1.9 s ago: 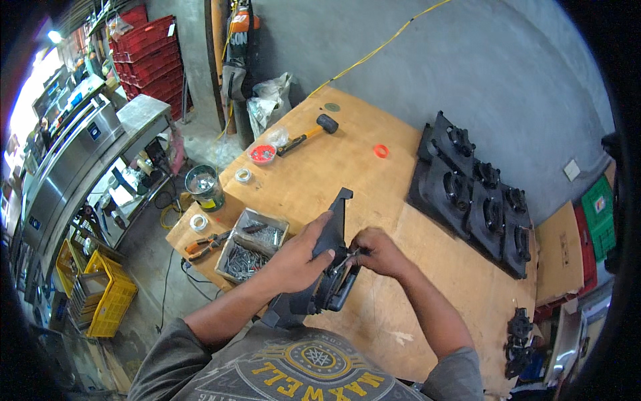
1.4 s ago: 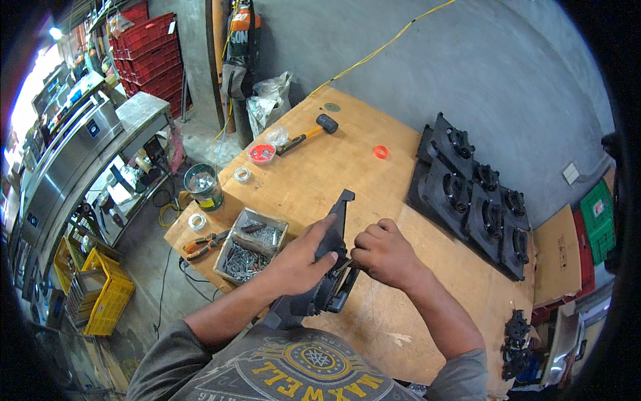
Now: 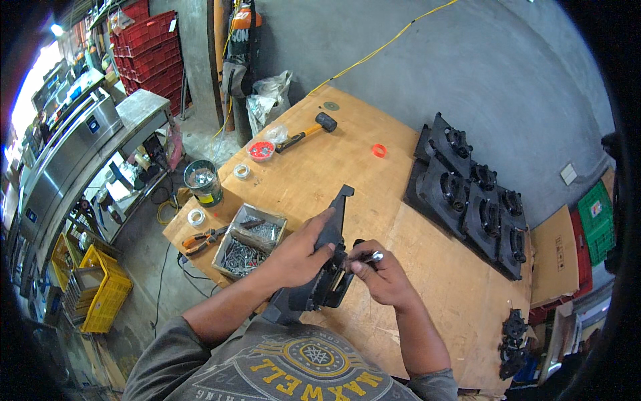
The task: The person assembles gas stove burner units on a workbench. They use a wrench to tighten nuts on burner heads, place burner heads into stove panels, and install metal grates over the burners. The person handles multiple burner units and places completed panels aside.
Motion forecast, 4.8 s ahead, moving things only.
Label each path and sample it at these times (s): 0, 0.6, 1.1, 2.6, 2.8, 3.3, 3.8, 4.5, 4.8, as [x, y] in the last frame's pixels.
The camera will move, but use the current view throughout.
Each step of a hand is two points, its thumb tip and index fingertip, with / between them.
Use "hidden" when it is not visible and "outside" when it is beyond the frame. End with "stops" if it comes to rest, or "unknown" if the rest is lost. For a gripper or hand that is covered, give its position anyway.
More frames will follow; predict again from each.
silver wrench: [365, 259] [363, 246] [364, 243] [352, 268] [366, 238] [370, 259] [368, 253] [366, 246] [354, 264]
left hand: [331, 247]/[327, 211] [329, 243]/[329, 211] [333, 246]/[333, 215] [330, 249]/[334, 218] [332, 254]/[342, 220] [329, 249]/[336, 216] [331, 248]/[336, 218] [335, 251]/[340, 221] [332, 256]/[341, 220]
right hand: [352, 265]/[349, 259] [350, 253]/[348, 246] [358, 239]/[360, 226] [342, 271]/[343, 247] [361, 233]/[369, 210] [365, 255]/[373, 240] [322, 316]/[316, 302] [355, 249]/[360, 237] [362, 235]/[364, 225]

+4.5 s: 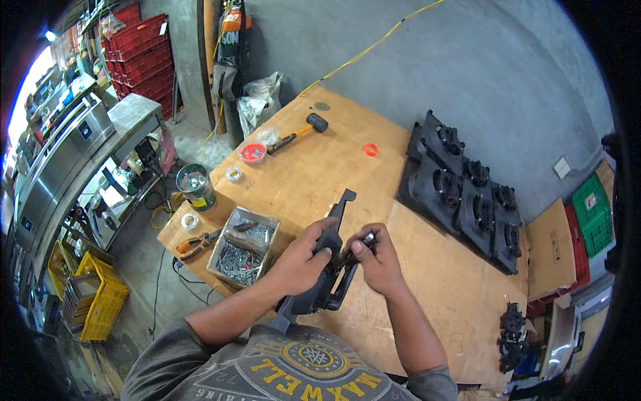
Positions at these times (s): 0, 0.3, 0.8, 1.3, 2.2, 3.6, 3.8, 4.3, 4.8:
black square stove panel with burner: [319, 269] [319, 271] [319, 271] [322, 271] [323, 268] [328, 276] stops
silver wrench: [359, 247] [348, 264] [354, 253] [344, 270] [344, 275] [361, 262] [364, 262] [358, 269] [365, 262]
left hand: [328, 252]/[332, 222] [326, 258]/[333, 221] [324, 254]/[332, 219] [330, 258]/[337, 221] [332, 261]/[341, 225] [337, 264]/[349, 235] [339, 265]/[351, 237] [342, 263]/[349, 236] [356, 277]/[350, 257]
right hand: [348, 249]/[353, 237] [355, 235]/[356, 225] [361, 222]/[364, 219] [344, 250]/[355, 250] [342, 249]/[351, 247] [368, 218]/[368, 220] [369, 214]/[371, 215] [360, 226]/[360, 224] [382, 224]/[367, 224]

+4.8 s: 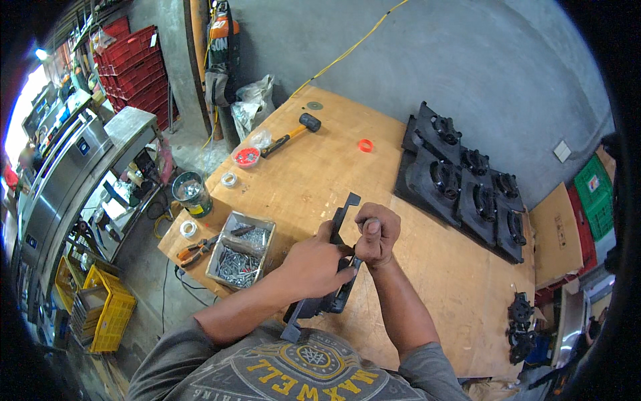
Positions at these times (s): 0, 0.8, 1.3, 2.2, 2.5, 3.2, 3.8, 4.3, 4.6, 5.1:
black square stove panel with burner: [324, 273] [328, 276] [332, 278] [333, 281] [326, 267] [281, 257] [299, 260] [311, 261] [325, 269] [322, 268]
silver wrench: [356, 259] [367, 251] [366, 254] [370, 244] [353, 249] [348, 236] [345, 311] [361, 313] [362, 312] [377, 308]
left hand: [350, 274]/[343, 255] [350, 273]/[347, 257] [351, 267]/[356, 249] [357, 272]/[353, 251] [346, 264]/[344, 247] [276, 228]/[266, 210] [284, 213]/[277, 215] [285, 238]/[272, 231] [308, 236]/[296, 225] [333, 259]/[317, 239]
right hand: [369, 219]/[357, 220] [381, 208]/[366, 223] [355, 194]/[364, 186] [349, 196]/[359, 197] [355, 210]/[356, 206] [356, 249]/[358, 247] [352, 303]/[358, 298] [359, 315]/[365, 309] [356, 334]/[363, 319] [379, 321]/[384, 314]

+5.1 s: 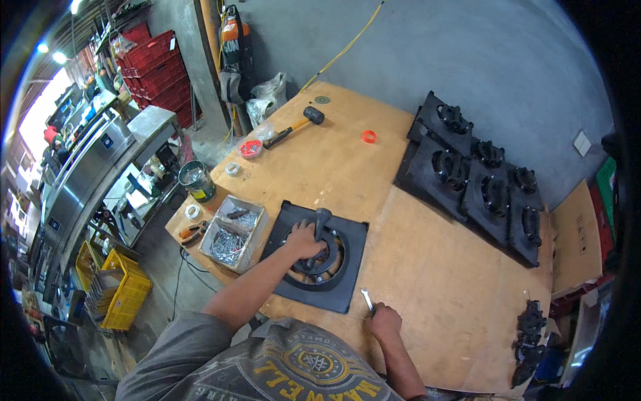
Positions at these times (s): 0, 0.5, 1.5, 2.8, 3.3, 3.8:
silver wrench: [370, 304] [376, 291] [359, 258] [351, 280] [359, 259] [358, 275]
left hand: [325, 248]/[312, 228] [344, 238]/[332, 227] [345, 236]/[335, 227] unknown
right hand: [369, 317]/[376, 311] [377, 281]/[373, 276] [353, 258]/[355, 259] [347, 266]/[344, 272] [355, 258]/[360, 257] [352, 264]/[353, 268]

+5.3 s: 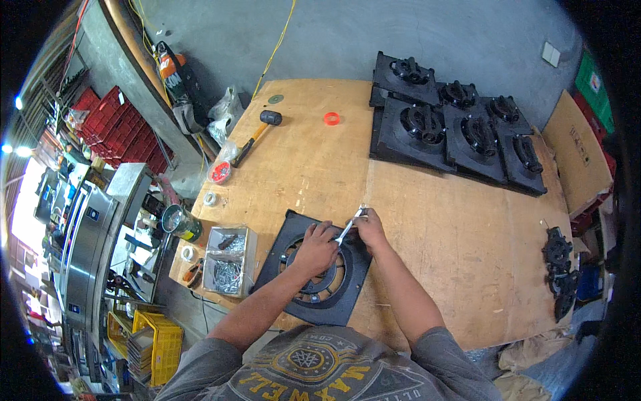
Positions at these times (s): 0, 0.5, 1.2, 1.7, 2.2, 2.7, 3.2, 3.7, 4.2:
silver wrench: [350, 226] [342, 224] [347, 268] [365, 276] [352, 266] [338, 244] [348, 241] [350, 249] [353, 248]
left hand: [336, 253]/[334, 246] [335, 252]/[333, 247] [336, 253]/[333, 247] [337, 255]/[333, 245] [319, 246]/[320, 240] [322, 247]/[321, 235] [335, 252]/[333, 244] stops
right hand: [352, 219]/[356, 215] [344, 218]/[345, 208] [350, 287]/[353, 281] [365, 296]/[362, 290] [357, 276]/[355, 274] [347, 246]/[351, 243] [355, 238]/[359, 233] [352, 250]/[355, 247] [358, 254]/[359, 254]

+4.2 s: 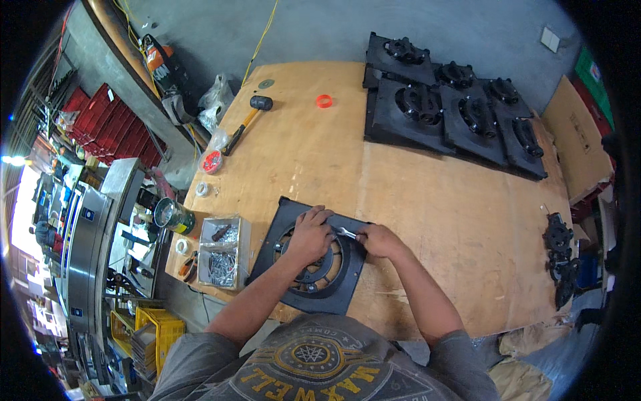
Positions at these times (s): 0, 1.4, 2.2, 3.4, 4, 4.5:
left hand: [331, 238]/[328, 233] [330, 238]/[329, 233] [327, 222]/[309, 209] [335, 224]/[313, 214] stops
right hand: [355, 241]/[357, 241] [346, 231]/[351, 229] [346, 226]/[351, 219] [349, 236]/[358, 237] [351, 233]/[362, 231] [349, 235]/[357, 235]

